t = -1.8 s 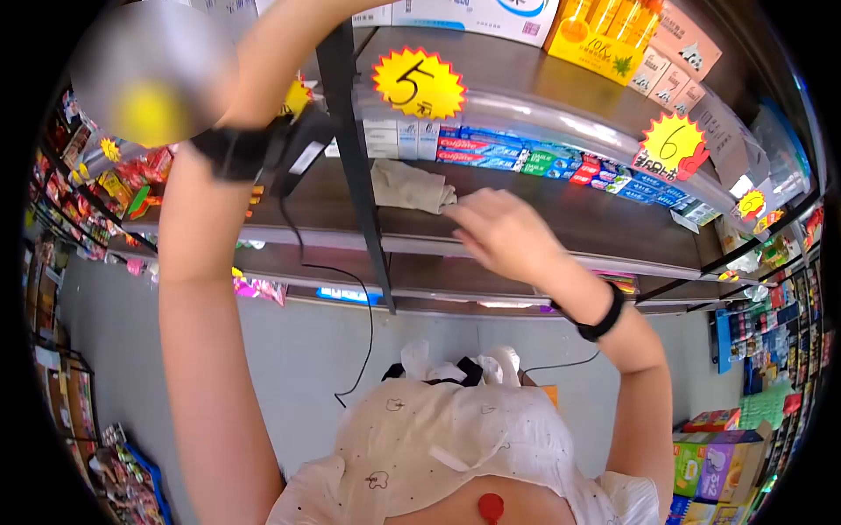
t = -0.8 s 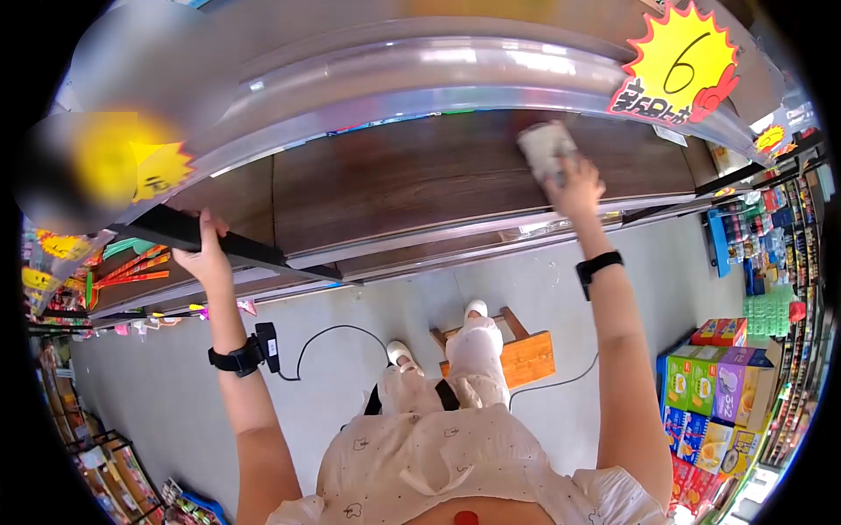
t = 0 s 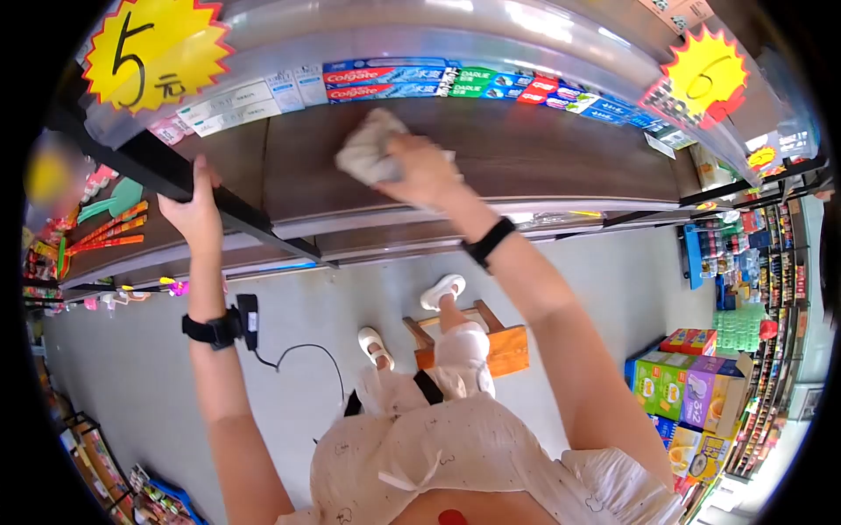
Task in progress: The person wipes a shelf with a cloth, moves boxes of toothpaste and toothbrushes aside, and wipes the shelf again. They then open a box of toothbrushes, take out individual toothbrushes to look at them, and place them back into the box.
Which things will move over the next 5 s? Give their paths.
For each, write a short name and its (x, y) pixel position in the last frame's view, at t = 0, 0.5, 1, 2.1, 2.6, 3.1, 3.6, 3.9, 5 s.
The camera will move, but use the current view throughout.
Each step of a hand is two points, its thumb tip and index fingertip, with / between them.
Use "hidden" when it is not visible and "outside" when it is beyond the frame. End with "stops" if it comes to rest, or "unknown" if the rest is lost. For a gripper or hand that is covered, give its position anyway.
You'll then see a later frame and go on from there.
off-white cleaning cloth: (381, 151) (563, 153) (623, 170) (637, 166) (515, 148) (330, 185) (567, 224) (558, 300) (458, 229)
left hand: (202, 155)/(195, 166) (179, 168)/(177, 174) (162, 173)/(162, 181) (151, 186)/(151, 188) (176, 161)/(174, 172) (197, 157)/(198, 165) (220, 174)/(219, 180) (214, 175)/(214, 177) (371, 267)/(371, 259)
right hand: (386, 183)/(395, 152) (566, 174)/(573, 147) (621, 161)/(629, 146) (637, 180)/(643, 162) (526, 179)/(524, 148) (348, 207)/(329, 185) (571, 237)/(575, 213) (563, 294)/(563, 282) (459, 242)/(457, 222)

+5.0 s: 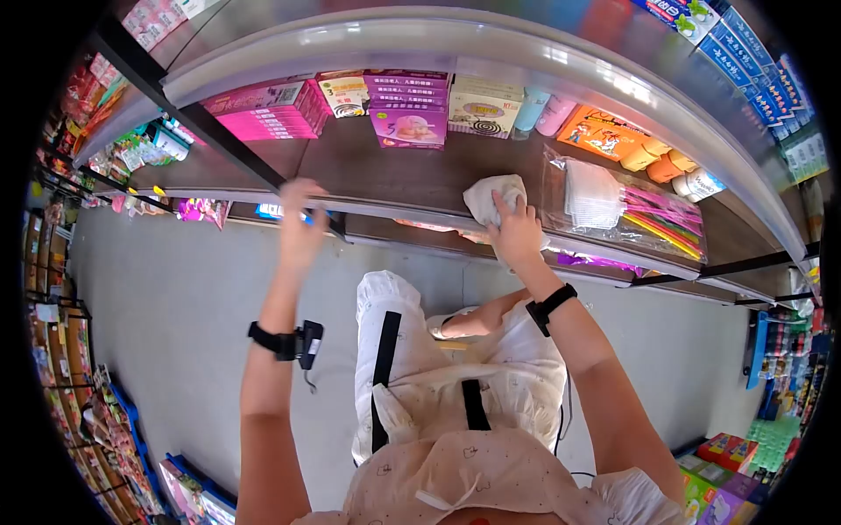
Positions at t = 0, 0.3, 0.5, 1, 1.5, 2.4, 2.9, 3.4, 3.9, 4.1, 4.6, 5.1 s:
off-white cleaning cloth: (497, 202) (503, 171) (498, 162) (466, 183) (469, 172) (400, 183) (453, 194) (342, 169) (361, 191) (433, 204) (489, 200) (474, 167)
left hand: (316, 203)/(315, 186) (396, 192)/(389, 162) (409, 191)/(390, 160) (409, 190)/(391, 161) (410, 188)/(393, 158) (394, 132)/(400, 115) (412, 136)/(406, 118) (427, 103)/(411, 101) (434, 123)/(401, 115) (431, 138)/(410, 115) (418, 160)/(379, 137) (440, 132)/(372, 113)
right hand: (493, 224)/(497, 190) (490, 185)/(505, 159) (483, 172)/(497, 148) (463, 204)/(464, 166) (469, 188)/(457, 162) (391, 198)/(375, 178) (454, 215)/(446, 184) (337, 185)/(330, 160) (365, 214)/(347, 196) (436, 225)/(423, 199) (482, 214)/(482, 179) (468, 170)/(464, 139)

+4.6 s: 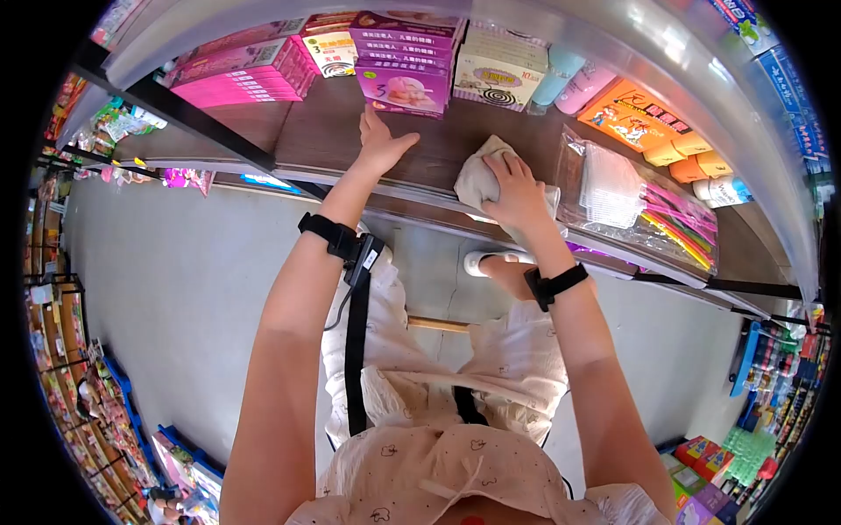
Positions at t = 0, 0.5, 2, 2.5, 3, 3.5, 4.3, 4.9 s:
off-white cleaning cloth: (494, 182) (479, 140) (333, 124) (323, 115) (303, 136) (477, 172) (514, 162) (341, 156)
stack of purple boxes: (403, 66) (402, 71) (382, 58) (393, 56) (382, 54) (403, 66) stops
left hand: (413, 130)/(368, 100) (441, 96)/(361, 72) (418, 94)/(402, 79) (392, 68)/(404, 70) (365, 56)/(380, 59) (381, 99)/(361, 87) (329, 191)/(312, 161) (201, 110)/(182, 108)
right hand: (485, 198)/(488, 156) (472, 143)/(469, 106) (323, 136)/(340, 103) (321, 129)/(333, 99) (310, 149)/(297, 130) (468, 186)/(466, 147) (502, 170)/(507, 135) (334, 164)/(328, 135)

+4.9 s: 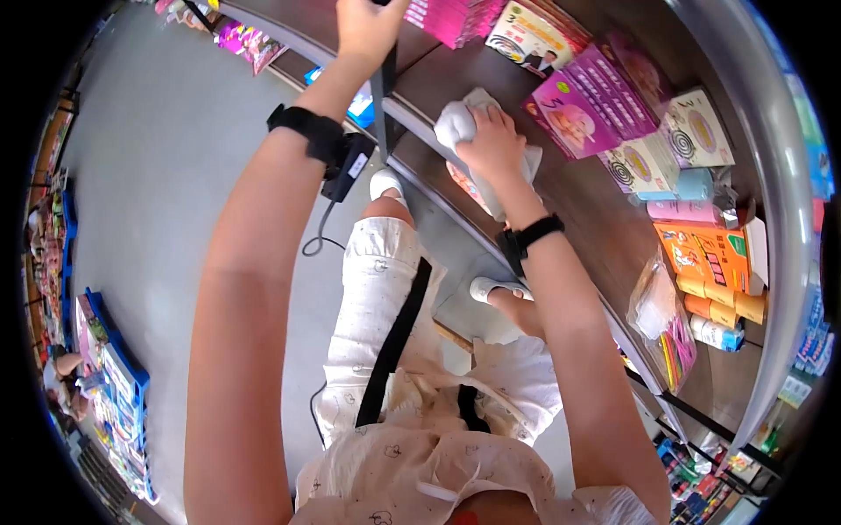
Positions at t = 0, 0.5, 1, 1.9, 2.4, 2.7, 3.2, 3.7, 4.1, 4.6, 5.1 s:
off-white cleaning cloth: (476, 136) (468, 167) (615, 288) (621, 243) (553, 216) (487, 145) (456, 117) (607, 271) (570, 229) (436, 81) (460, 83)
right hand: (465, 139)/(473, 107) (455, 181)/(449, 148) (609, 290)/(631, 272) (618, 247)/(632, 220) (540, 225)/(548, 189) (477, 156)/(484, 116) (441, 127)/(446, 90) (596, 279)/(617, 251) (558, 245)/(566, 206) (414, 89)/(417, 60) (443, 77)/(470, 49)

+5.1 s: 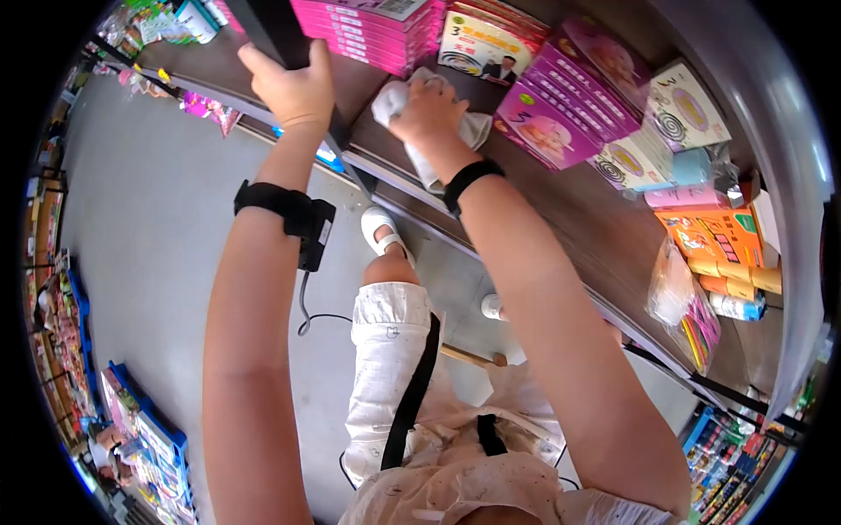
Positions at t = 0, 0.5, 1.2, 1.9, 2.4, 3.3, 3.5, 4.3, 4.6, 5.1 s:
off-white cleaning cloth: (420, 115) (423, 112) (585, 266) (594, 254) (495, 212) (646, 254) (622, 247) (615, 349) (732, 454) (800, 382)
left hand: (323, 33)/(271, 42) (323, 34)/(271, 34) (321, 34)/(261, 35) (317, 30)/(254, 39) (308, 30)/(248, 42) (313, 31)/(248, 45) (315, 29)/(256, 43) outside unknown
right hand: (401, 114)/(423, 76) (407, 119)/(415, 82) (575, 278)/(586, 243) (580, 260)/(597, 229) (475, 224)/(492, 184) (642, 239)/(662, 227) (615, 250)/(633, 222) (603, 372)/(636, 339) (715, 459)/(745, 450) unknown

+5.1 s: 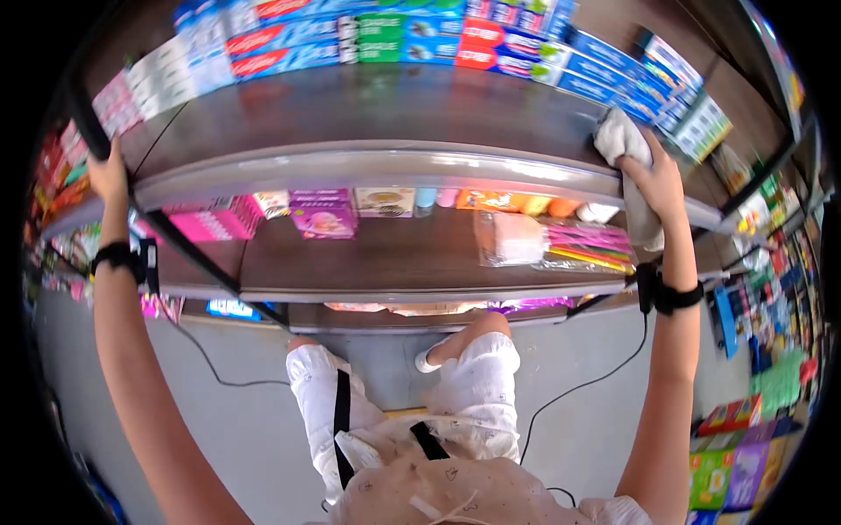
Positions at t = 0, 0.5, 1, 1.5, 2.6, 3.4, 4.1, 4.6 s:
off-white cleaning cloth: (627, 157) (314, 131) (283, 146) (602, 152) (301, 129) (176, 102) stops
left hand: (117, 133)/(104, 145) (119, 133)/(100, 145) (119, 139)/(95, 147) (118, 144)/(106, 145) (125, 149)/(124, 156) (124, 168)/(130, 151) (125, 172)/(135, 155) (122, 170)/(127, 155)
right hand: (622, 155)/(635, 128) (286, 143)/(305, 101) (285, 164)/(292, 104) (607, 145)/(617, 122) (276, 118)/(294, 89) (146, 116)/(144, 87) unknown

